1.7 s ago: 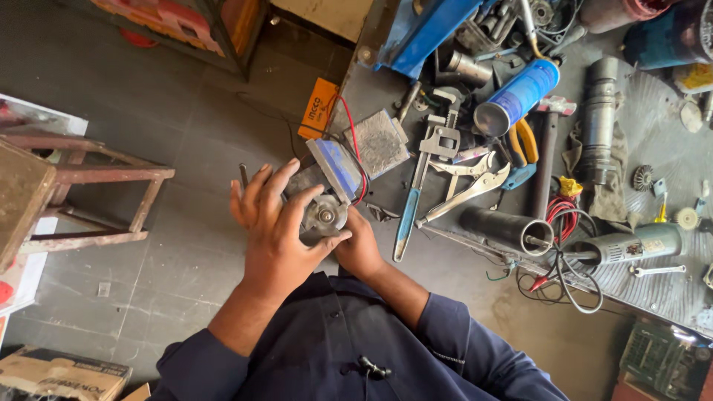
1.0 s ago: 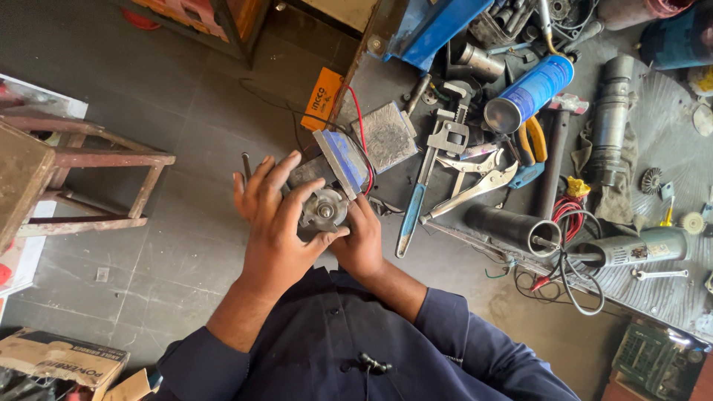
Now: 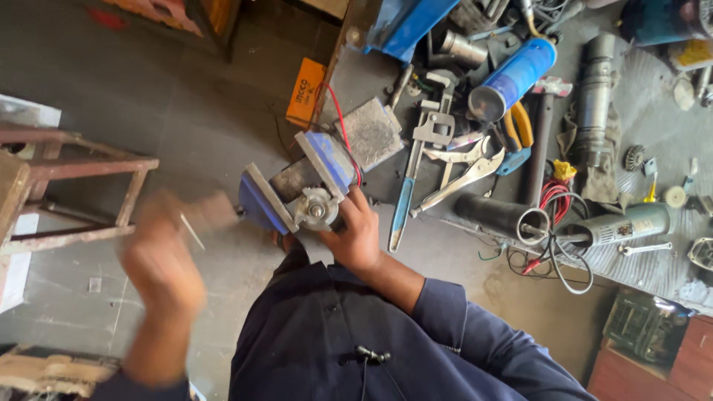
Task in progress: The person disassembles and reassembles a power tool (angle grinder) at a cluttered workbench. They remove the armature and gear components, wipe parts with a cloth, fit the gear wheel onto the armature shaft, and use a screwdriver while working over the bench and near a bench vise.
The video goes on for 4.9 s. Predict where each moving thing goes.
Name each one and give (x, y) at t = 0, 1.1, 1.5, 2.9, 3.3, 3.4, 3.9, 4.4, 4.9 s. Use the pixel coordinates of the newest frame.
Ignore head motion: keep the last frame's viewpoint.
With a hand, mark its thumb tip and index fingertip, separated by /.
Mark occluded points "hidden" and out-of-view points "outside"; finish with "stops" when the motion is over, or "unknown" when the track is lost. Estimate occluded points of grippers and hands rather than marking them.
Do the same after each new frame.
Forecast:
red-tipped mallet: hidden hidden hidden hidden hidden hidden outside (212, 227) (234, 274)
steel vise handle: (195, 231) (277, 244) (283, 246) stops
left hand: (150, 217)/(198, 193) (292, 243)/(301, 218) (324, 252)/(296, 219) unknown
right hand: (315, 222)/(323, 189) (310, 217)/(322, 184) (315, 225)/(331, 188) outside unknown

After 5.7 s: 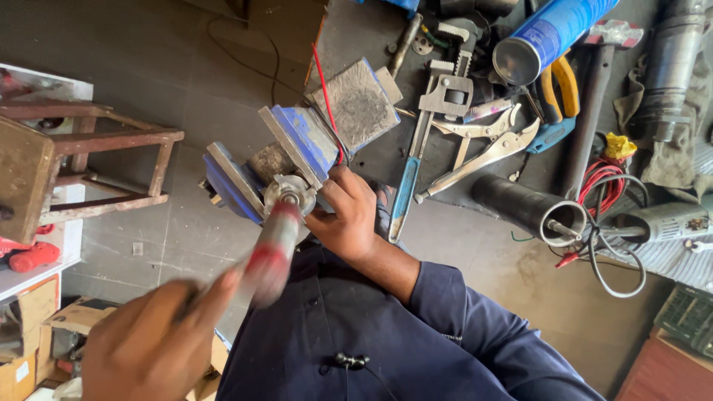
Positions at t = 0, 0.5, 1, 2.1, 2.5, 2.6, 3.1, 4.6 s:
motor armature with fan: (291, 197) (292, 199) (317, 243) outside outside outside outside outside
round metal bearing plate: (290, 194) (291, 195) (310, 241) outside outside outside outside outside
red-tipped mallet: (232, 281) (223, 283) (175, 228) (421, 109) (421, 109) hidden hidden hidden
left hand: (197, 305)/(226, 268) (205, 304)/(214, 279) (189, 271)/(162, 238) outside outside outside outside outside
right hand: (309, 205)/(316, 183) (310, 207)/(317, 186) (312, 245)/(319, 213) outside outside outside outside outside

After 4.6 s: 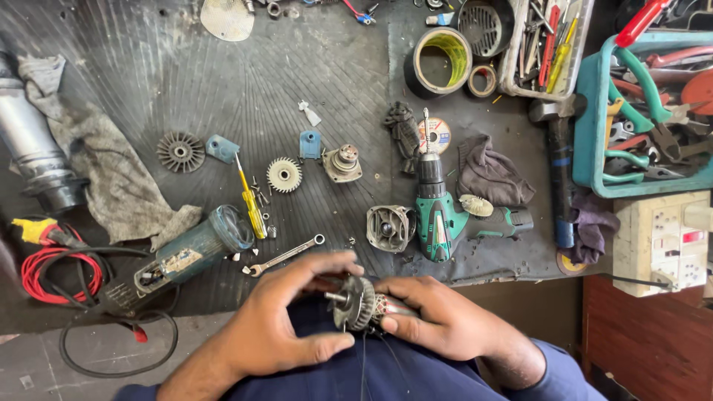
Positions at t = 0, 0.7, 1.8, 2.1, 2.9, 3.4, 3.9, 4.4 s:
motor armature with fan: (384, 306) (366, 298) (373, 302) (377, 305) (372, 304) (372, 302) (365, 303) (359, 297)
round metal bearing plate: (348, 302) (332, 282) (333, 290) (336, 293) (328, 294) (325, 293) (354, 300) (357, 293)
left hand: (348, 345)/(351, 259) (330, 322)/(332, 243) (342, 340)/(332, 259) (340, 347)/(338, 256) (333, 332)/(339, 265) (327, 329)/(335, 267) (366, 346)/(353, 268) (371, 339)/(347, 266)
right hand: (384, 325)/(370, 301) (367, 315)/(355, 292) (360, 329)/(368, 283) (362, 333)/(366, 287) (359, 332)/(361, 287) (362, 328)/(363, 284) (365, 318)/(350, 280) (351, 333)/(343, 252)

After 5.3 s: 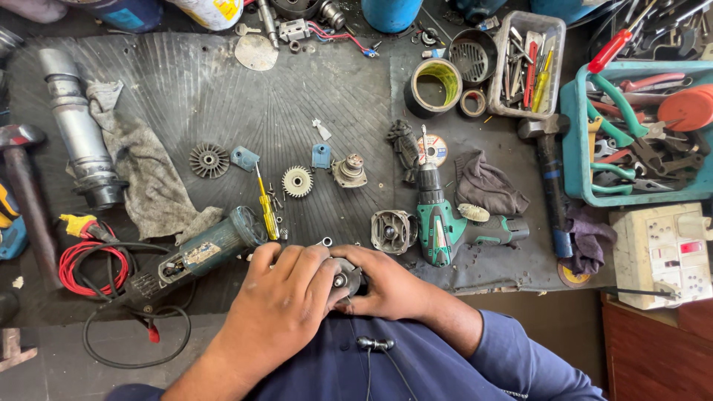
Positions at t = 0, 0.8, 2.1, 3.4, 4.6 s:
motor armature with fan: (344, 282) (301, 301) outside outside outside
round metal bearing plate: (342, 280) (296, 299) outside hidden outside
left hand: (342, 294)/(332, 261) (316, 335)/(282, 262) outside outside outside
right hand: (337, 312)/(327, 254) (322, 310)/(302, 271) outside outside outside

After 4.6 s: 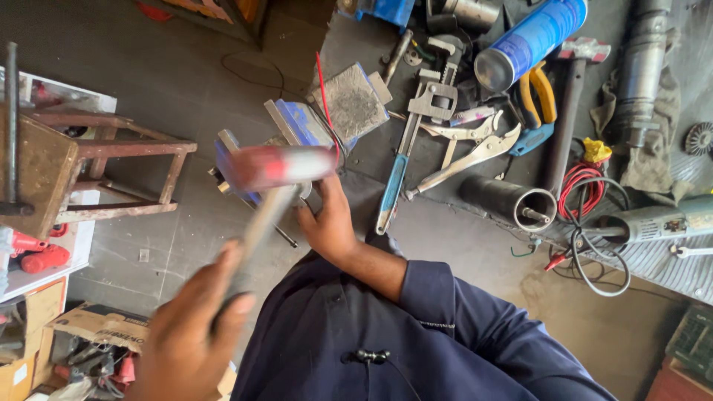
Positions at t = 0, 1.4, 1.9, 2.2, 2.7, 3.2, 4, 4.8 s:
motor armature with fan: (306, 194) (288, 186) (294, 190) (310, 210) (482, 313) (694, 396) outside (532, 389)
round metal bearing plate: (301, 189) (291, 183) (295, 186) (307, 205) (474, 274) (682, 184) (668, 155) (668, 155)
red-tipped mallet: (258, 226) (197, 186) (282, 164) (301, 183) (557, 287) outside outside (671, 148)
left hand: (253, 297)/(238, 246) (268, 241)/(215, 204) (308, 211)/(269, 176) (324, 235)/(285, 206) (556, 348)/(582, 297) outside outside outside
right hand: (296, 197)/(304, 157) (292, 198)/(295, 159) (299, 203)/(307, 164) (312, 225)/(320, 188) (470, 322)/(486, 300) (671, 391)/(692, 381) outside outside/(527, 378)

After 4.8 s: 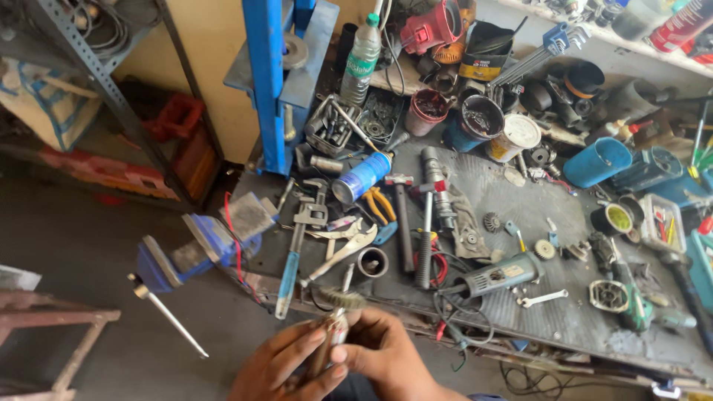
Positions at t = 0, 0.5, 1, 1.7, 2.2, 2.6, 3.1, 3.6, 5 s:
motor armature with fan: (331, 334) (236, 303) (302, 288) (338, 265) (329, 257) (301, 268) (288, 282) (228, 291) (128, 284)
short steel cylindrical sleeve: (326, 164) (326, 164) (326, 164) (326, 164) (326, 164) (326, 164) (326, 164) (320, 164) (270, 314)
left hand: (333, 369)/(336, 363) (220, 326)/(226, 272) (309, 283)/(339, 262) (326, 258)/(354, 249) (312, 245)/(343, 237) (281, 246)/(310, 226) (286, 282)/(268, 249) (222, 310)/(210, 283) (110, 305)/(118, 260)
right hand: (339, 353)/(332, 333) (300, 331)/(314, 310) (380, 297)/(375, 287) (399, 252)/(398, 240) (388, 231)/(389, 217) (374, 155)/(377, 143) (333, 166)/(345, 150) (327, 169)/(330, 152) (241, 304)/(264, 262)

